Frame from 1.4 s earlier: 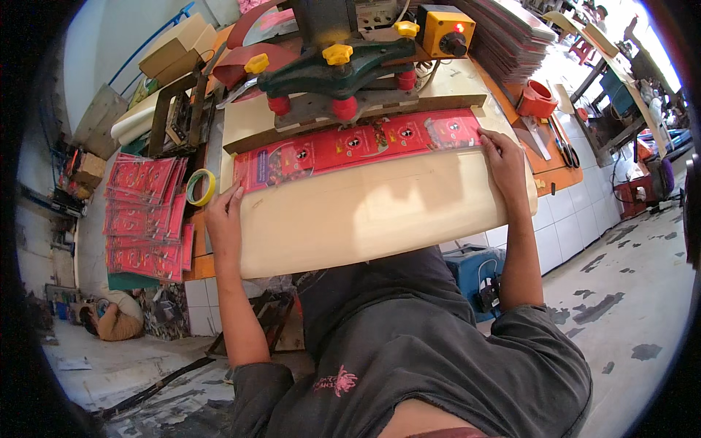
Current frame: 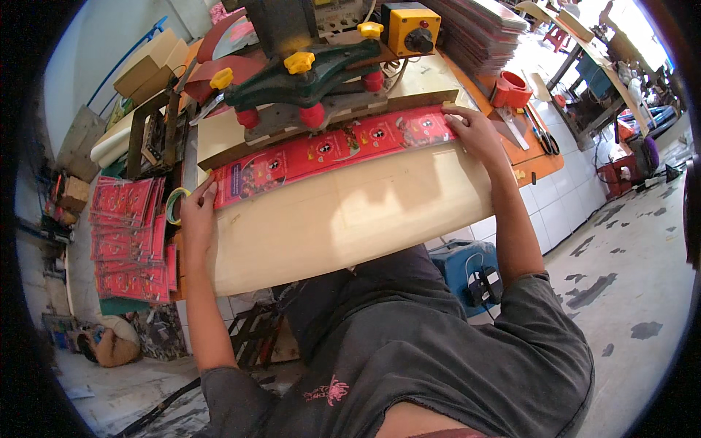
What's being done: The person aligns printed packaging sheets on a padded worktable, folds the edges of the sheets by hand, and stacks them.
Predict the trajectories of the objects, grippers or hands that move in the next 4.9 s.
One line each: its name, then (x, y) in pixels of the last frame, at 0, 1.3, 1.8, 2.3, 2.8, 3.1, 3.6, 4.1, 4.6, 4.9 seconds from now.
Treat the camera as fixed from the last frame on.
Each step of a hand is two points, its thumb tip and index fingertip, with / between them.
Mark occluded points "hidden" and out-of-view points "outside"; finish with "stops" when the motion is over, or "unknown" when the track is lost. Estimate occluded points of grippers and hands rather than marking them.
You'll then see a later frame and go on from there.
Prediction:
red printed packaging sheet in clear sleeve: (332, 148) (330, 156) (335, 228) (341, 272) (343, 280) (345, 284) (372, 244) (493, 214) (440, 180) (342, 180)
thin clear plastic strip: hidden hidden hidden hidden hidden hidden (196, 257) (169, 329) (210, 323) hidden
left hand: (211, 184)/(209, 180) (206, 190)/(201, 187) (180, 288)/(172, 278) (319, 238)/(311, 212) (353, 200)/(356, 185) (340, 197)/(336, 186) (171, 257)/(167, 250) (129, 332)/(130, 336) (178, 315)/(179, 307) (245, 324)/(245, 313)
right hand: (449, 118)/(446, 112) (458, 116)/(464, 101) (463, 167)/(444, 163) (401, 224)/(391, 225) (387, 237)/(382, 234) (383, 241)/(383, 240) (486, 181)/(473, 176) (596, 147)/(588, 134) (561, 150)/(554, 144) (509, 156)/(497, 148)

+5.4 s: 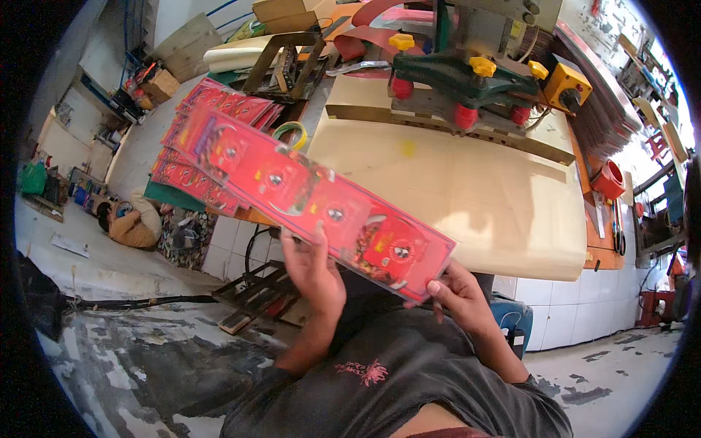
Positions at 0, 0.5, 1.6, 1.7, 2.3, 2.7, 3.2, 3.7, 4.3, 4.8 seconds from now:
red printed packaging sheet in clear sleeve: (305, 197) (206, 110) (211, 127) (211, 127) hidden hidden hidden hidden hidden hidden
red printed packaging sheet in clear sleeve: hidden hidden (605, 74) (605, 74) (598, 67) (599, 66) (602, 72) (624, 104) (632, 161) (581, 174)
left hand: (316, 230)/(300, 212) (192, 108)/(179, 111) (253, 106)/(250, 102) (257, 107)/(254, 102) (307, 187)/(311, 173) (308, 194)/(313, 181) (317, 196)/(319, 185) (374, 219)/(377, 204) (517, 292)/(540, 236) (485, 270)/(501, 236)
right hand: (430, 283)/(423, 260) (447, 283)/(436, 277) (630, 127)/(640, 114) (630, 123)/(639, 109) (625, 116)/(627, 110) (631, 119)/(629, 111) (636, 128)/(633, 120) (645, 175)/(646, 164) (573, 259)/(592, 236) (478, 277)/(493, 253)

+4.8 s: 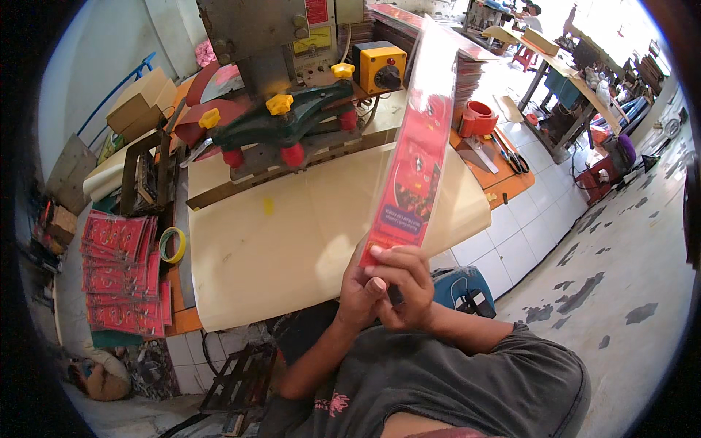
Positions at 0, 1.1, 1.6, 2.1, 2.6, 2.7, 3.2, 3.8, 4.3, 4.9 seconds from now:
red printed packaging sheet in clear sleeve: (422, 142) (344, 221) (343, 222) (338, 229) (332, 241) (333, 241) (322, 212) (329, 215) (321, 189) (319, 188)
left hand: (375, 280)/(383, 237) (185, 277)/(192, 259) (176, 253)/(185, 238) (174, 251)/(183, 248) (182, 251)/(189, 253) (183, 250)/(190, 252) (169, 253)/(169, 250) (197, 255)/(199, 264) (201, 226)/(198, 223) (200, 224)/(197, 221)
right hand: (376, 287)/(375, 262) (490, 162)/(473, 153) (460, 168)/(443, 151) (442, 165)/(427, 159) (448, 168)/(437, 171) (447, 166)/(436, 169) (448, 166)/(448, 168) (439, 174)/(445, 184) (422, 155)/(420, 148) (423, 155)/(420, 148)

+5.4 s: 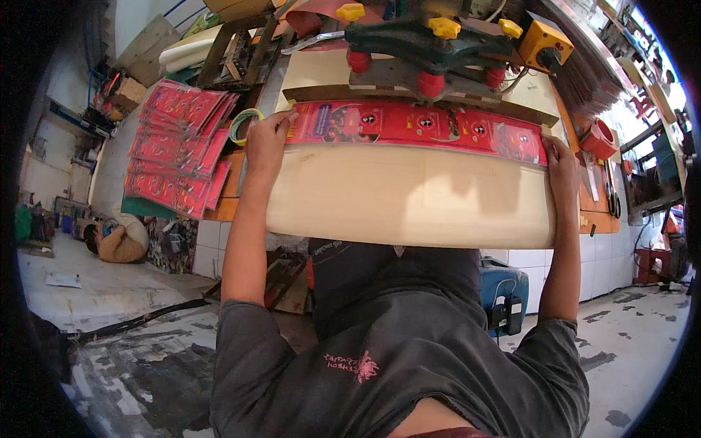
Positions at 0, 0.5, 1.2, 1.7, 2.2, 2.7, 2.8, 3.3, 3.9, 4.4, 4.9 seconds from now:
red printed packaging sheet in clear sleeve: (418, 125) (419, 125) (434, 125) (433, 126) (433, 124) (431, 124) (431, 124) (434, 124) (427, 125) (434, 127) (433, 126)
left hand: (295, 115)/(292, 112) (295, 115)/(292, 113) (291, 112)/(287, 110) (291, 113)/(288, 109) (292, 113)/(288, 109) (292, 113)/(288, 110) (291, 115)/(287, 112) (287, 135)/(286, 129) stops
right hand: (547, 142)/(546, 136) (548, 142)/(546, 135) (544, 143)/(544, 138) (544, 144)/(543, 137) (545, 142)/(544, 137) (546, 143)/(545, 137) (547, 144)/(546, 138) (551, 163)/(548, 155) stops

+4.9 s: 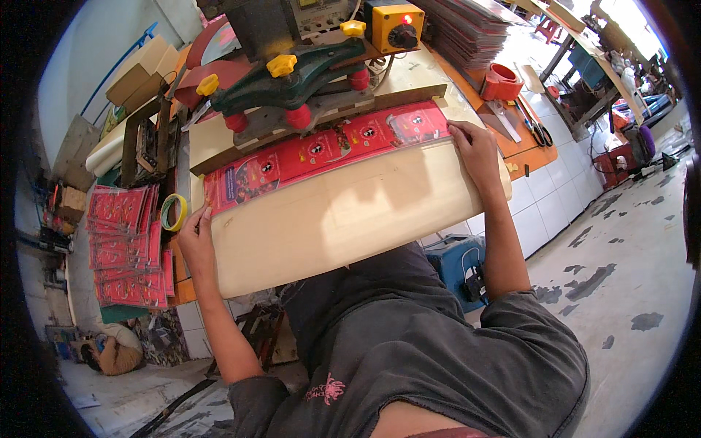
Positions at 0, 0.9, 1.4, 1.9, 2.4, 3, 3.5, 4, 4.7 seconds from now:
left hand: (206, 210)/(204, 205) (207, 210)/(204, 205) (207, 210)/(205, 204) (207, 211)/(205, 204) (203, 204)/(200, 198) (210, 185)/(206, 180) (211, 186)/(196, 183) (207, 188)/(196, 183) (200, 204)/(198, 203)
right hand: (454, 128)/(452, 123) (454, 128)/(453, 123) (454, 128)/(453, 123) (454, 129)/(453, 124) (458, 123)/(455, 117) (437, 109)/(439, 104) (442, 109)/(448, 104) (444, 108)/(444, 106) (464, 107)/(455, 107)

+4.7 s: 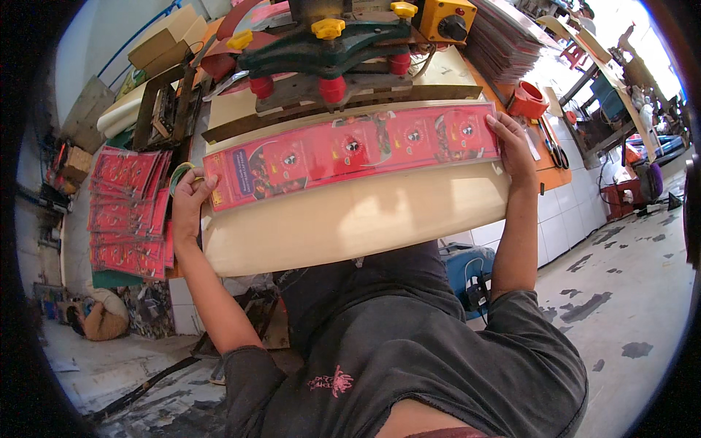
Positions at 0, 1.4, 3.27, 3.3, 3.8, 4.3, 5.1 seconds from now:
red printed packaging sheet in clear sleeve: (353, 149) (351, 159) (359, 165) stops
left hand: (214, 176)/(211, 174) (197, 167)/(206, 174) stops

